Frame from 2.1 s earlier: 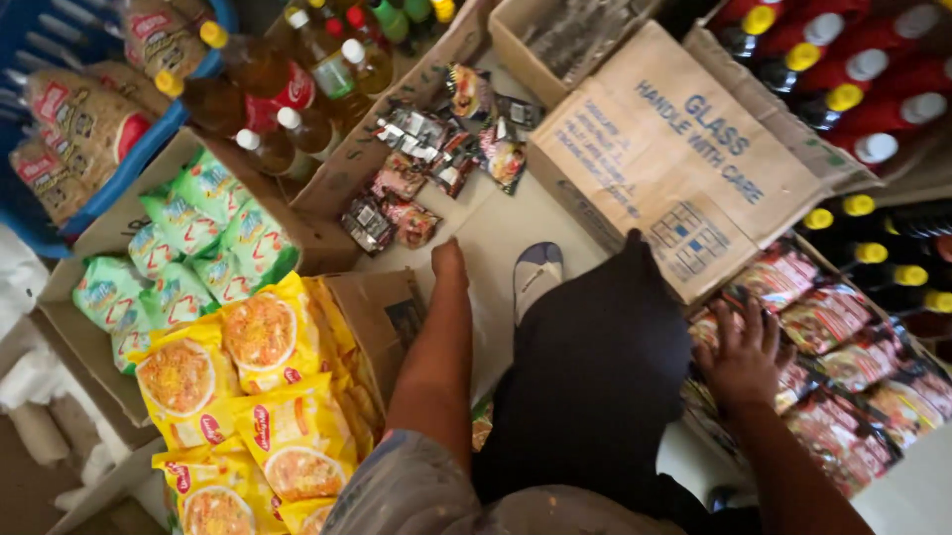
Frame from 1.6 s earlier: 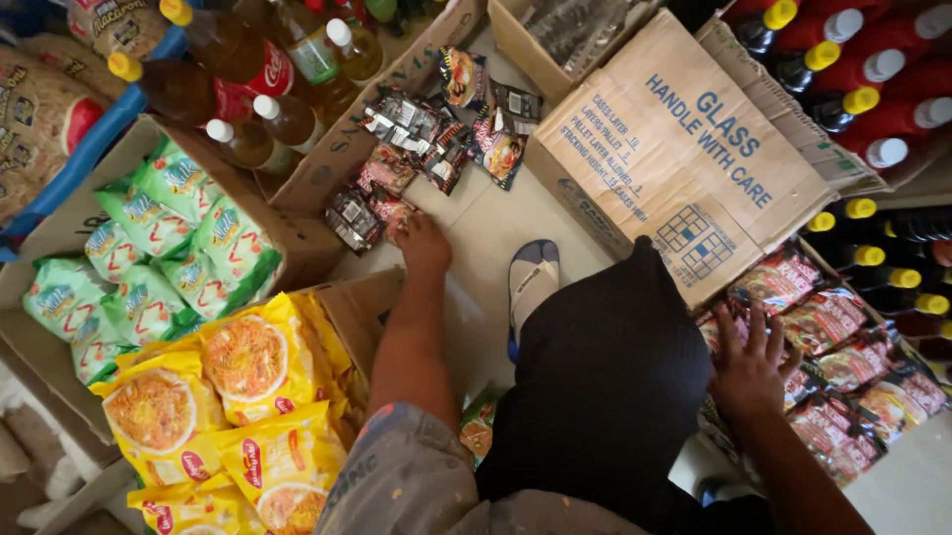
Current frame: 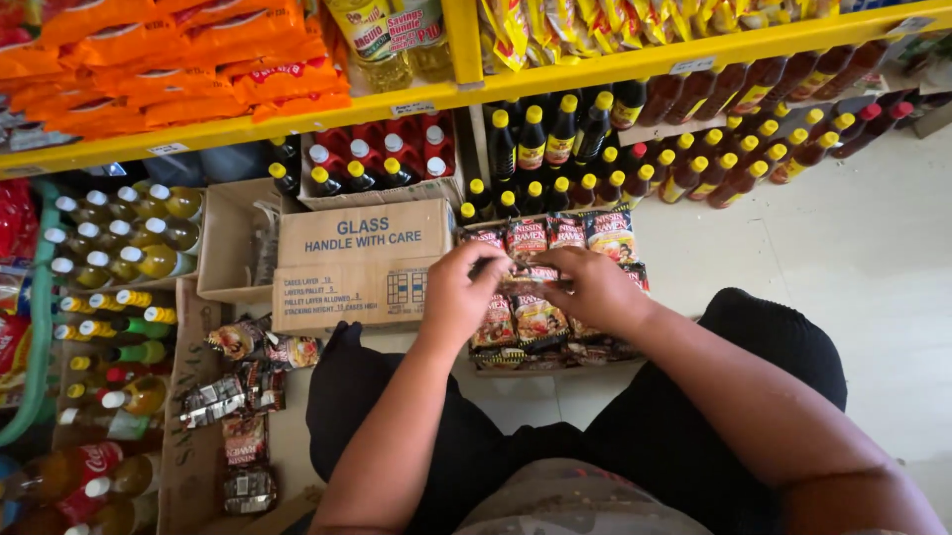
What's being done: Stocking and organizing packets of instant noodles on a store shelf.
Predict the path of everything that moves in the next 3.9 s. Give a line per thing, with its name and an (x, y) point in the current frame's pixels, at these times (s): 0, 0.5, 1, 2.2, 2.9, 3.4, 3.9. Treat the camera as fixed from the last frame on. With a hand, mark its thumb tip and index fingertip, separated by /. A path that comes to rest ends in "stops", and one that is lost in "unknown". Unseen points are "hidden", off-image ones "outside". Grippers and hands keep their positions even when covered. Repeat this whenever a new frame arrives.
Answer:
red and black Nissin Ramen packet: (528, 273) (524, 257) (581, 293) (639, 287) stops
left hand: (514, 267)/(509, 258) (459, 241)/(459, 250) (566, 301)/(556, 258) (492, 247)/(474, 226) (482, 232)/(467, 213) (202, 297)/(200, 270) (337, 455)/(335, 447)
right hand: (540, 294)/(532, 259) (578, 229)/(579, 233) (584, 254)/(582, 248) (656, 297)/(657, 291) (626, 283)/(649, 252) (618, 299)/(634, 264) (565, 298)/(574, 260)

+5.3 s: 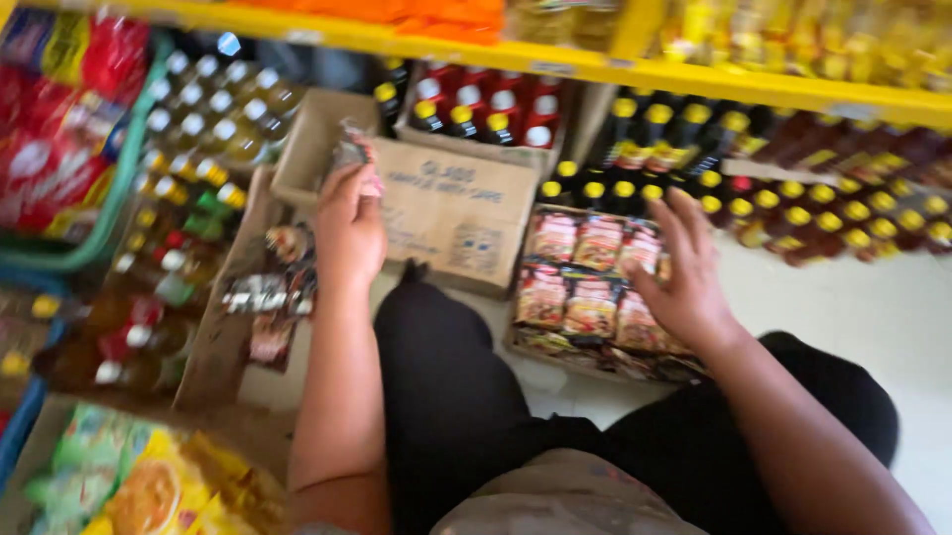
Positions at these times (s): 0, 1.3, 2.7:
red and black Nissin Ramen packet: (354, 160) (617, 266) (588, 212)
left hand: (369, 189)/(371, 170) (594, 212)/(588, 216) (541, 158)/(525, 149)
right hand: (630, 263)/(658, 204) (614, 281)/(630, 247) (600, 215)/(610, 199)

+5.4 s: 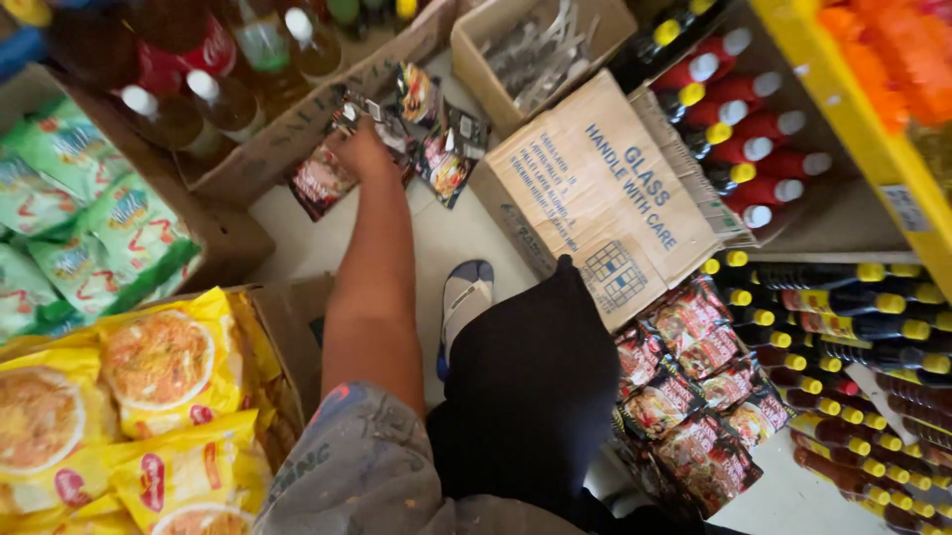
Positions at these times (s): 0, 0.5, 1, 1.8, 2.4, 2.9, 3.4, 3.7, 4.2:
red and black Nissin Ramen packet: (366, 122) (939, 349) outside (812, 477) outside outside outside outside outside
left hand: (369, 113)/(351, 118) (878, 328)/(869, 287) (937, 507)/(910, 466) (893, 389)/(858, 385) (938, 464)/(901, 454) (858, 433)/(828, 439) outside/(866, 497) (845, 523)/(823, 486) (866, 420)/(826, 377)

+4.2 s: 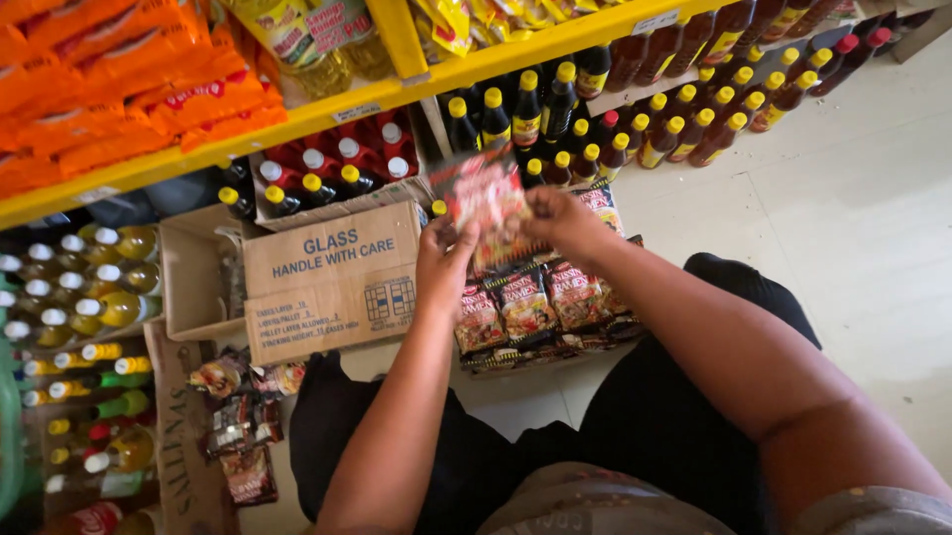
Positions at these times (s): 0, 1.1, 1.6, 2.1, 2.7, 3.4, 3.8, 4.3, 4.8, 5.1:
red and black Nissin Ramen packet: (488, 207) (553, 211) (534, 236) (526, 220) stops
Nissin Ramen spicy hot beef packet: (268, 421) (268, 421) (268, 421) (268, 421) (268, 421) (286, 386) (221, 384) (541, 274) (650, 292) (625, 294)
left hand: (473, 225)/(459, 223) (440, 247)/(428, 231) (420, 241)/(413, 226) (134, 441)/(157, 426) (284, 455)/(293, 450) (289, 410)/(302, 400) (231, 412)/(238, 398) (441, 302)/(430, 286) (522, 318)/(516, 318) (550, 340)/(533, 327)
right hand: (508, 229)/(504, 220) (566, 222)/(576, 219) (555, 248)/(560, 238) (573, 237)/(588, 226) (581, 335)/(576, 318) (587, 364)/(582, 350) (579, 342)/(570, 321) (538, 297)/(533, 220) (562, 377)/(552, 344) (575, 371)/(573, 344)

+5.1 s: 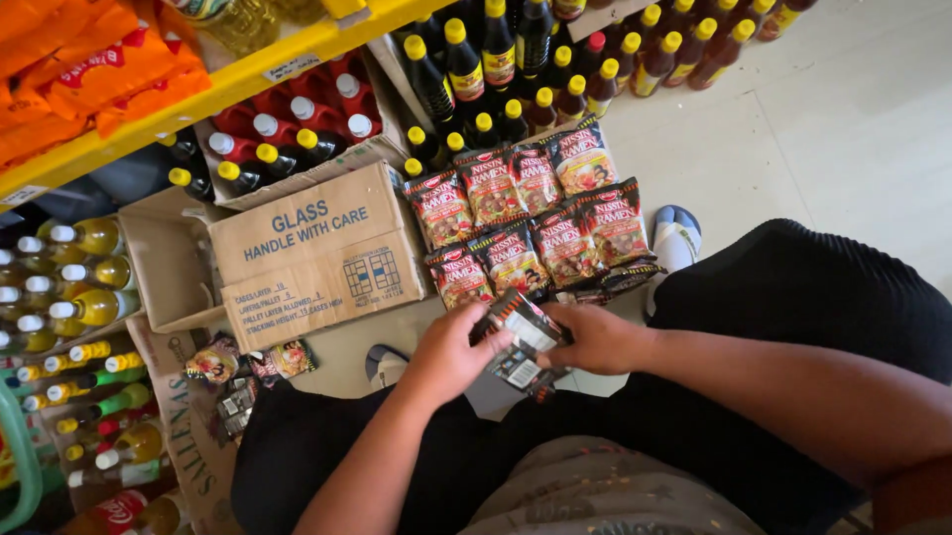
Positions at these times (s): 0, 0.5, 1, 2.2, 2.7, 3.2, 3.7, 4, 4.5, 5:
Nissin Ramen spicy hot beef packet: (524, 343) (494, 278) (443, 255) (433, 246) stops
left hand: (509, 333)/(492, 319) (463, 270)/(458, 271) (441, 248)/(414, 228) (466, 275)/(440, 251) (465, 276)/(442, 253) (463, 277)/(443, 256) (463, 277)/(444, 258) (461, 277)/(442, 258) stops
right hand: (541, 360)/(540, 329) (527, 313)/(514, 289) (507, 263)/(508, 244) (505, 247)/(505, 225) stops

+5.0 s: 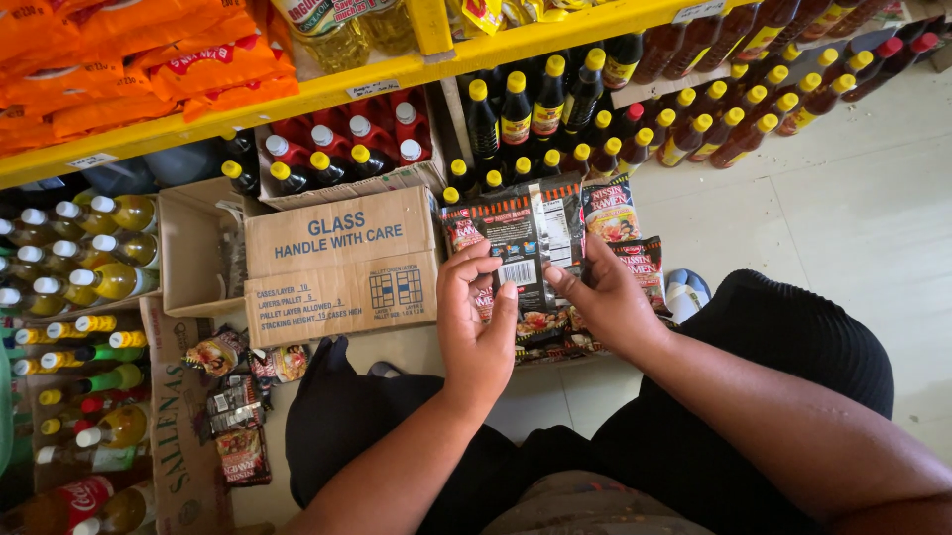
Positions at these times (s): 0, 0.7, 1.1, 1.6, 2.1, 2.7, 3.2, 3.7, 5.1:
Nissin Ramen spicy hot beef packet: (530, 247) (529, 245) (521, 250) (470, 247) (478, 248) (481, 248) (476, 259) stops
left hand: (512, 287)/(496, 263) (512, 286)/(496, 263) (541, 291)/(499, 248) (447, 249)/(468, 221) (455, 249)/(463, 230) (421, 243)/(448, 238) (419, 252)/(435, 280) (417, 253)/(443, 263) (415, 251)/(443, 246)
right hand: (549, 271)/(548, 248) (549, 271)/(548, 249) (541, 298)/(548, 250) (539, 373)/(506, 355) (554, 296)/(557, 303) (555, 298)/(561, 306) (552, 309)/(563, 310) stops

